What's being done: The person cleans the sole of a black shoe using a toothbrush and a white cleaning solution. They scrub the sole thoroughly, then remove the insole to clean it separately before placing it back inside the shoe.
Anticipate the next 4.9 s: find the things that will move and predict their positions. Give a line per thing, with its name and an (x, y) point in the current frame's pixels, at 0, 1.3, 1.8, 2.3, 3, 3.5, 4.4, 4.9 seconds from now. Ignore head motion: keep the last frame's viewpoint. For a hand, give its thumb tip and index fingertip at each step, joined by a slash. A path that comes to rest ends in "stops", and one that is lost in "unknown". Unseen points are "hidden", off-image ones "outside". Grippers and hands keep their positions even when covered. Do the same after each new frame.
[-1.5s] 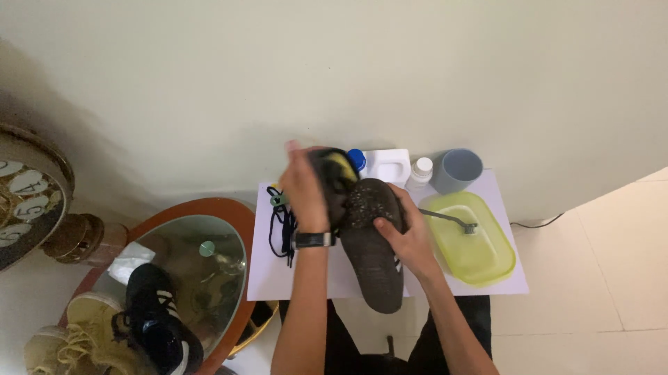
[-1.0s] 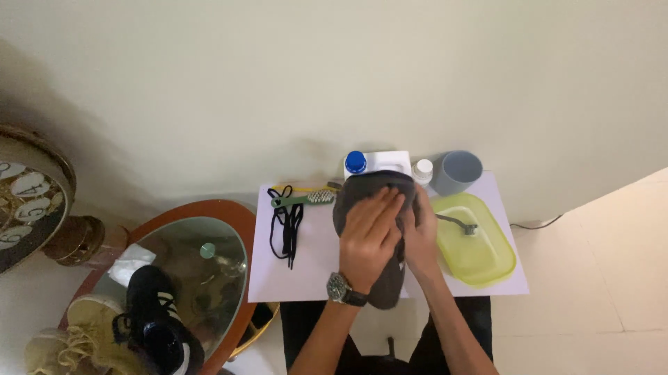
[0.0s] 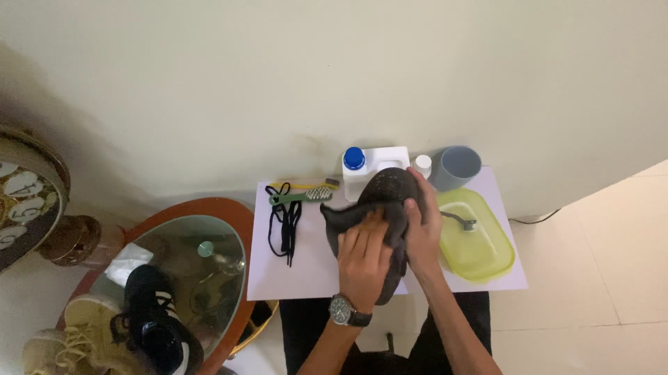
gray and yellow cloth: (363, 229) (368, 212) (359, 246) (370, 248) (363, 233) (351, 246) (308, 252) (334, 252)
left hand: (384, 235)/(387, 222) (336, 196)/(341, 177) (342, 218)/(350, 209) (372, 224)/(375, 213) (353, 224)/(364, 205) (364, 230)/(366, 207) (303, 220)/(323, 223) (313, 214)/(326, 210)
right hand: (411, 198)/(410, 172) (417, 215)/(403, 178) (433, 202)/(417, 175) (428, 203)/(415, 176) (410, 196)/(406, 172) (403, 200)/(400, 175) (411, 194)/(408, 171) (413, 197)/(407, 172)

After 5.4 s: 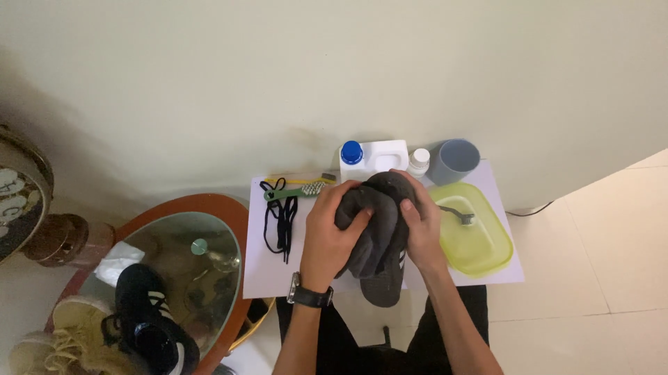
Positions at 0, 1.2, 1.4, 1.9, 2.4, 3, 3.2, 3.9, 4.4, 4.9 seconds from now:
black sneaker with white stripes: (387, 240) (380, 225) (381, 221) (379, 219) (378, 214) (369, 208) (368, 210) (363, 213) (362, 212) (369, 209)
gray and yellow cloth: (371, 227) (300, 240) stops
left hand: (372, 205)/(359, 178) (354, 214)/(348, 188) (368, 207)/(352, 176) (357, 188)/(350, 162) (355, 183)/(354, 156) (336, 177)/(340, 160) (334, 179)/(336, 161) (343, 183)/(335, 160) (324, 189)/(324, 169) (435, 214)/(448, 203)
right hand: (406, 195)/(396, 168) (403, 175)/(396, 154) (417, 177)/(404, 157) (396, 199)/(418, 165) (406, 186)/(408, 160) (392, 178)/(398, 151) (389, 183)/(395, 161) (389, 187)/(390, 171) (396, 185)/(395, 168) (490, 204)/(471, 185)

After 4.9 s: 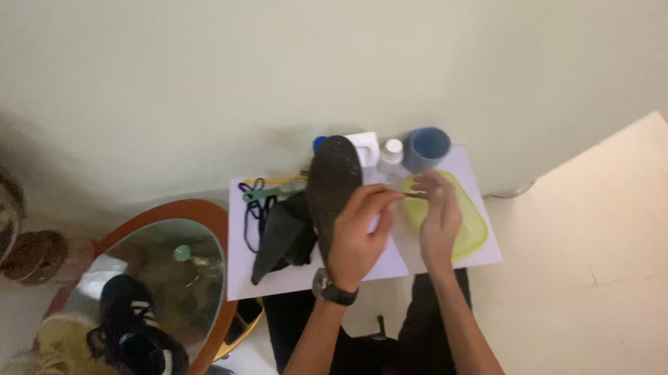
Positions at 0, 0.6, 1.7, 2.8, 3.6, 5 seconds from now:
black toothbrush: (411, 195) (423, 208) (416, 214) (326, 209) (327, 186) (327, 201)
lime green plastic tray: (451, 217) (439, 218) (432, 210) stops
left hand: (392, 205)/(402, 193) (412, 201)/(409, 203) (402, 225)/(405, 219) (324, 233)/(320, 218) (310, 198)/(311, 197) (313, 222)/(314, 219)
right hand: (446, 189)/(428, 173) (472, 225)/(473, 200) (469, 225)/(462, 189) (369, 205)/(378, 175) (336, 191)/(364, 154) (364, 176)/(364, 148)

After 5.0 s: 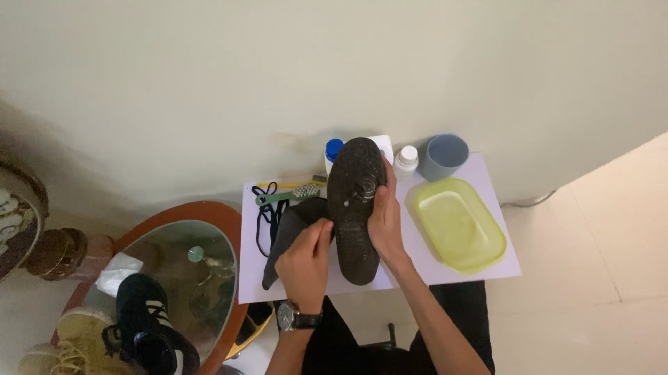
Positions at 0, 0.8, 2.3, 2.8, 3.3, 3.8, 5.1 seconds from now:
black toothbrush: (344, 205) (343, 196) (340, 186) (334, 193) (338, 205) (352, 204) (354, 204)
left hand: (329, 226)/(330, 223) (329, 209)/(327, 210) (322, 189)/(324, 196) (317, 204)/(316, 213) (323, 217)/(320, 226) (344, 216)/(342, 224) (346, 213)/(345, 219)

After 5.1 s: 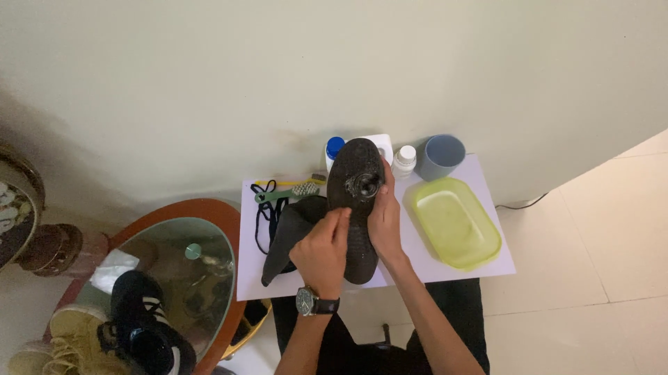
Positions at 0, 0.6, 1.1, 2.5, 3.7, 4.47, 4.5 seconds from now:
black toothbrush: (356, 201) (335, 201) (355, 210) (353, 200) (350, 194) (344, 201) (344, 200)
left hand: (348, 210)/(347, 215) (318, 214)/(315, 224) (341, 222)/(341, 232) (340, 213)/(340, 226) (337, 206)/(333, 224) (332, 213)/(323, 231) (330, 210)/(322, 228)

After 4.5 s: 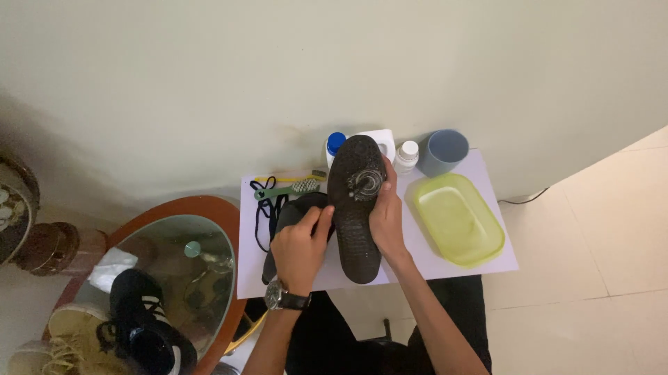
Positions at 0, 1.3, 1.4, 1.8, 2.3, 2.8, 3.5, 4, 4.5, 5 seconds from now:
black toothbrush: (345, 198) (362, 201) (362, 204) (353, 189) (343, 188) (340, 202) (356, 194) (352, 195) (350, 188) (340, 187)
left hand: (331, 208)/(323, 227) (351, 210)/(336, 235) (349, 215)/(333, 239) (339, 197)/(325, 226) (329, 199)/(314, 224) (329, 211)/(317, 235) (345, 202)/(332, 229) (342, 204)/(333, 231) (336, 196)/(328, 225) (326, 198)/(317, 211)

